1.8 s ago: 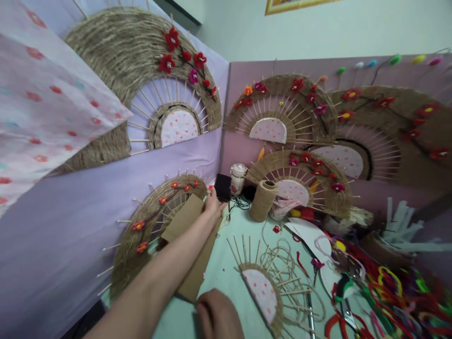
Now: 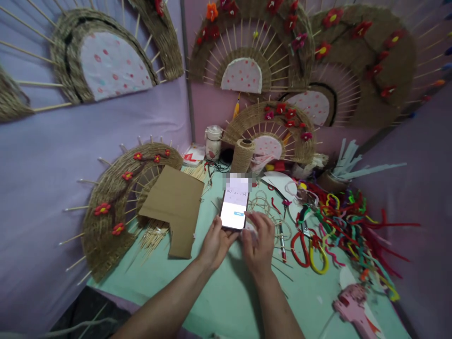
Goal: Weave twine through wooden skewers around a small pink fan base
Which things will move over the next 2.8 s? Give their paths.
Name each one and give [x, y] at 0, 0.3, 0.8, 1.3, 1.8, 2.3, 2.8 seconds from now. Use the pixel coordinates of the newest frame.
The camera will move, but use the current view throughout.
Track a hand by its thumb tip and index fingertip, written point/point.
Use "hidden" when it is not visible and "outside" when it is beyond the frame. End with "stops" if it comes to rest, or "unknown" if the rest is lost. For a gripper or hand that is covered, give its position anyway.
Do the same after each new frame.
left hand: [219, 214]/[227, 206] [219, 214]/[229, 207] [221, 215]/[230, 209] stops
right hand: [246, 229]/[251, 213] [241, 229]/[242, 214] [248, 223]/[256, 205] [246, 220]/[256, 203] [252, 223]/[256, 210] [257, 221]/[260, 210] [261, 218]/[258, 207]

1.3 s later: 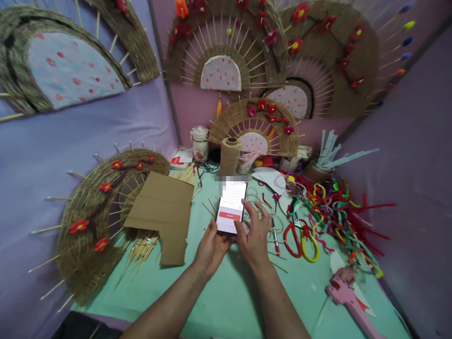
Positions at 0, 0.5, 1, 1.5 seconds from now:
right hand: [237, 219]/[245, 202] [242, 222]/[246, 208] [248, 218]/[250, 208] [251, 215]/[248, 204]

